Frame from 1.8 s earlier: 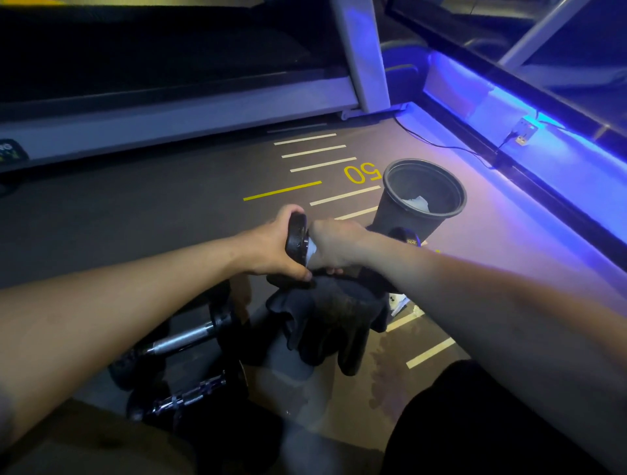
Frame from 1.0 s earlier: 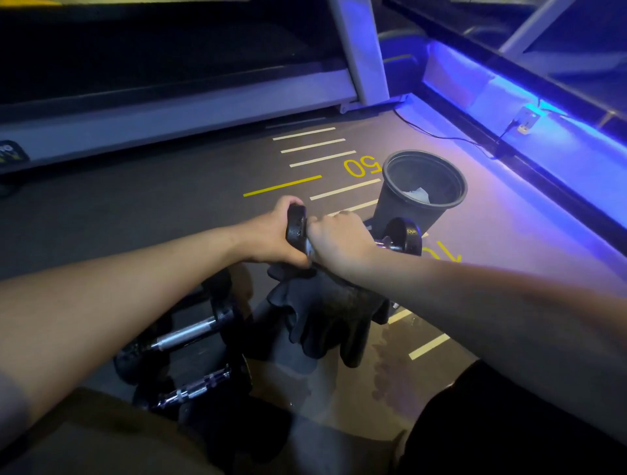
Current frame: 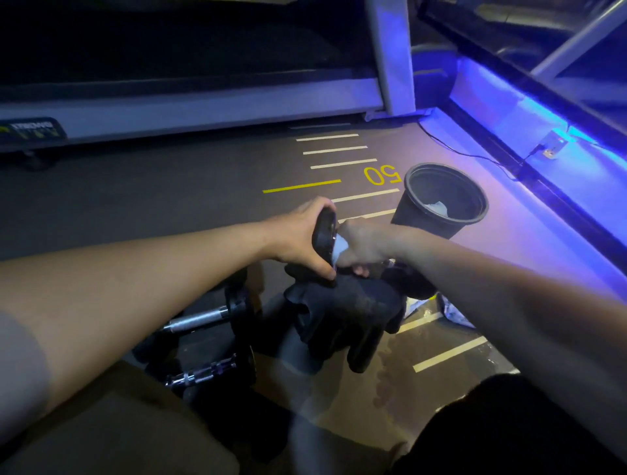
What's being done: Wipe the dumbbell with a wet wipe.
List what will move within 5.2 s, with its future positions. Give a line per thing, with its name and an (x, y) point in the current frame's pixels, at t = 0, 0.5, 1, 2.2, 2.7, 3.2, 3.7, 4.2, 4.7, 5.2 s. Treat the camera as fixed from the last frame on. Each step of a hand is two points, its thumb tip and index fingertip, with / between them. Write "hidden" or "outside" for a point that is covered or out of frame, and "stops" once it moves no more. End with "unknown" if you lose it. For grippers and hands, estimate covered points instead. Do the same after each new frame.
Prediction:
small black dumbbell with chrome handle: (370, 257) (378, 251) (379, 249) (382, 244) (375, 248) stops
white wet wipe: (339, 248) (348, 248) (347, 250) (363, 250) (366, 251) (361, 250) (357, 247) (371, 251) (387, 253) (394, 261)
left hand: (336, 277)/(335, 212) (340, 271)/(336, 216) (340, 270)/(332, 215) (342, 265)/(333, 214) stops
right hand: (344, 262)/(349, 263) (347, 264)/(348, 255) (343, 255)/(350, 242) (360, 257)/(371, 243) (366, 270)/(367, 259) (356, 270)/(351, 233) (362, 264)/(362, 261) (378, 266)/(378, 260) (384, 259)/(390, 243) (384, 281)/(391, 250)

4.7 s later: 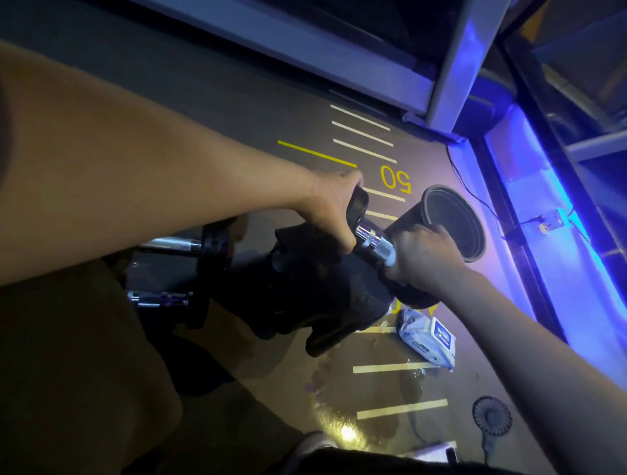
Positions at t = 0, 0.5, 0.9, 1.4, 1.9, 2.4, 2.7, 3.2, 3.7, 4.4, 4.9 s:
white wet wipe: (391, 258) (397, 268) (399, 275) (389, 268) (357, 247) (376, 253) (398, 264) (395, 267) (397, 271) (412, 259) (395, 268)
right hand: (386, 262)/(398, 250) (380, 284)/(397, 256) (388, 268)/(390, 256) (379, 277)/(406, 275) (343, 242)/(351, 220) (357, 257)/(376, 242) (389, 275)/(407, 260) (387, 267)/(419, 269) (393, 283)/(410, 272) (412, 268)/(423, 248) (387, 273)/(409, 251)

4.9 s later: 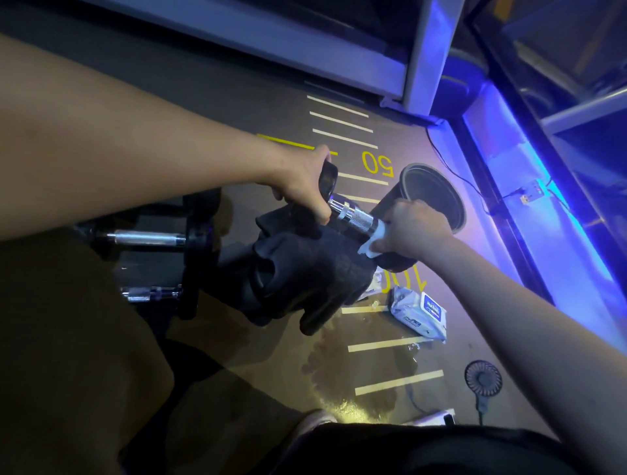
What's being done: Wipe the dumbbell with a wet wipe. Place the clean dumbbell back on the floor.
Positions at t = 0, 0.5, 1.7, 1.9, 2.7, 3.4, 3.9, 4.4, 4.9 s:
small black dumbbell with chrome handle: (361, 220) (361, 219) (356, 221) (355, 224) (324, 171) (120, 216) (140, 255) (140, 255) (146, 255)
white wet wipe: (373, 240) (378, 239) (407, 227) (407, 231) (393, 192) (176, 217) (187, 248) (183, 247) (238, 230)
left hand: (325, 224)/(324, 168) (326, 221)/(324, 170) (339, 202)/(320, 200) (334, 210)/(324, 192) (266, 177)/(289, 109) (37, 241)/(38, 163) (89, 277)/(85, 214) (86, 269)/(77, 209) (121, 155)/(127, 72)
right hand: (365, 245)/(385, 224) (370, 246)/(386, 234) (398, 237)/(390, 235) (399, 241)/(390, 234) (366, 189)/(405, 182) (144, 212)/(189, 191) (162, 247)/(190, 231) (156, 248)/(190, 240) (234, 236)/(241, 212)

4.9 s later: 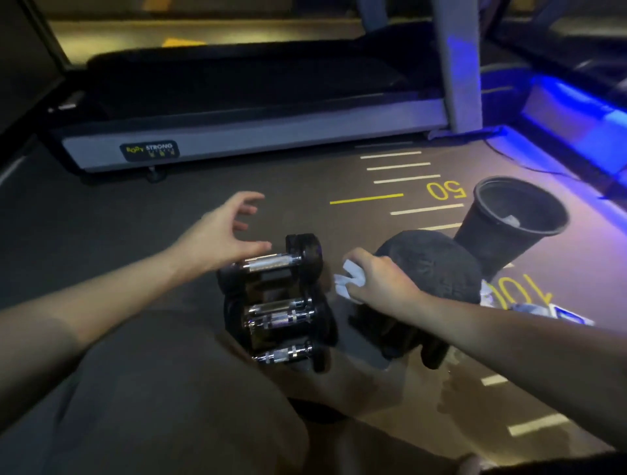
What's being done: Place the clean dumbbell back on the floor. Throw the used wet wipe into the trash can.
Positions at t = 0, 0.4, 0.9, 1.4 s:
white wet wipe: (349, 280) (500, 239) (550, 232) (540, 220)
left hand: (272, 249)/(266, 199) (427, 239)/(435, 182) (506, 223)/(519, 177) (521, 215)/(518, 181)
right hand: (348, 286)/(347, 266) (505, 247)/(507, 230) (554, 233)/(550, 226) (551, 216)/(549, 214)

